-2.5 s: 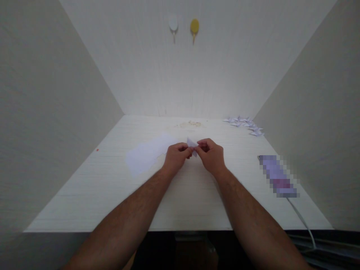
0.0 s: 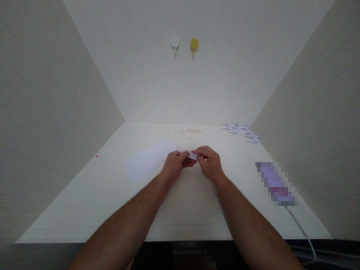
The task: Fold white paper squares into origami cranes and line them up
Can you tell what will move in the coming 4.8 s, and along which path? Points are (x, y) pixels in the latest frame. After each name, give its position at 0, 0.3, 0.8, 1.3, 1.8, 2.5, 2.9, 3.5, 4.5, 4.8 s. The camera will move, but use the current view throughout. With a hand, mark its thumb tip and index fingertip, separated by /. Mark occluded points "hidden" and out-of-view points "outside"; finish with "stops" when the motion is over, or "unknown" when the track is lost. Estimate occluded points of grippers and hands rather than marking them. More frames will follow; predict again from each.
left hand: (191, 152)/(191, 156) (193, 153)/(194, 157) (191, 155)/(189, 159) (190, 155)/(189, 159) (176, 141)/(188, 152) (193, 155)/(192, 154) (195, 157)/(193, 159) (192, 155)/(191, 158) (193, 159)/(192, 160) (193, 158)/(191, 159)
right hand: (198, 155)/(192, 152) (194, 154)/(196, 156) (191, 156)/(194, 160) (192, 157)/(194, 161) (195, 155)/(194, 156) (194, 155)/(194, 157) (195, 156)/(194, 159) (195, 159)/(190, 160) (194, 159)/(195, 161) (193, 158)/(195, 160)

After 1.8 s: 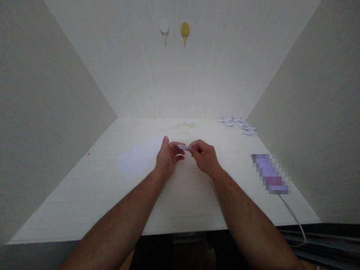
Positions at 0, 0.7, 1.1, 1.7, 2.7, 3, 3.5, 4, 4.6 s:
left hand: (170, 136)/(183, 147) (188, 150)/(187, 148) (190, 152)/(189, 154) (187, 150)/(186, 153) (188, 153)/(187, 154) (188, 153)/(186, 153) (188, 153)/(187, 151) stops

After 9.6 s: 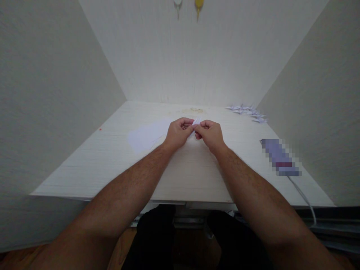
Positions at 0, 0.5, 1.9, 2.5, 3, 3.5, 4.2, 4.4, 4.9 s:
left hand: (196, 127)/(194, 123) (197, 128)/(194, 126) (198, 131)/(196, 131) (199, 128)/(196, 131) (199, 128)/(195, 131) (200, 128)/(195, 131) (198, 128)/(194, 131) (198, 129)/(195, 132) (202, 130)/(198, 135)
right hand: (193, 126)/(197, 130) (194, 127)/(198, 130) (199, 124)/(200, 127) (201, 123)/(200, 126) (201, 122)/(201, 126) (197, 125)/(198, 125) stops

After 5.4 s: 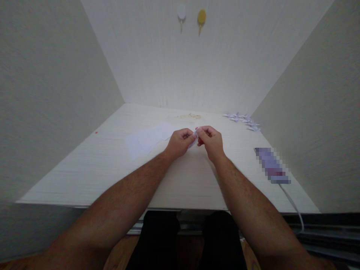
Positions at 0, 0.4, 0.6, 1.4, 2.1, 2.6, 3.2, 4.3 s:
left hand: (198, 136)/(194, 140) (195, 136)/(194, 139) (195, 136)/(193, 139) (193, 137)/(191, 137) (190, 136)/(192, 133) (191, 136)/(192, 133) (195, 135)/(194, 133) (195, 134)/(192, 135)
right hand: (197, 129)/(197, 132) (196, 133)/(197, 134) (196, 134)/(197, 134) (196, 135)/(200, 134) (194, 139)/(193, 136) (195, 139)/(194, 135) (196, 137)/(196, 136) (195, 133)/(199, 136)

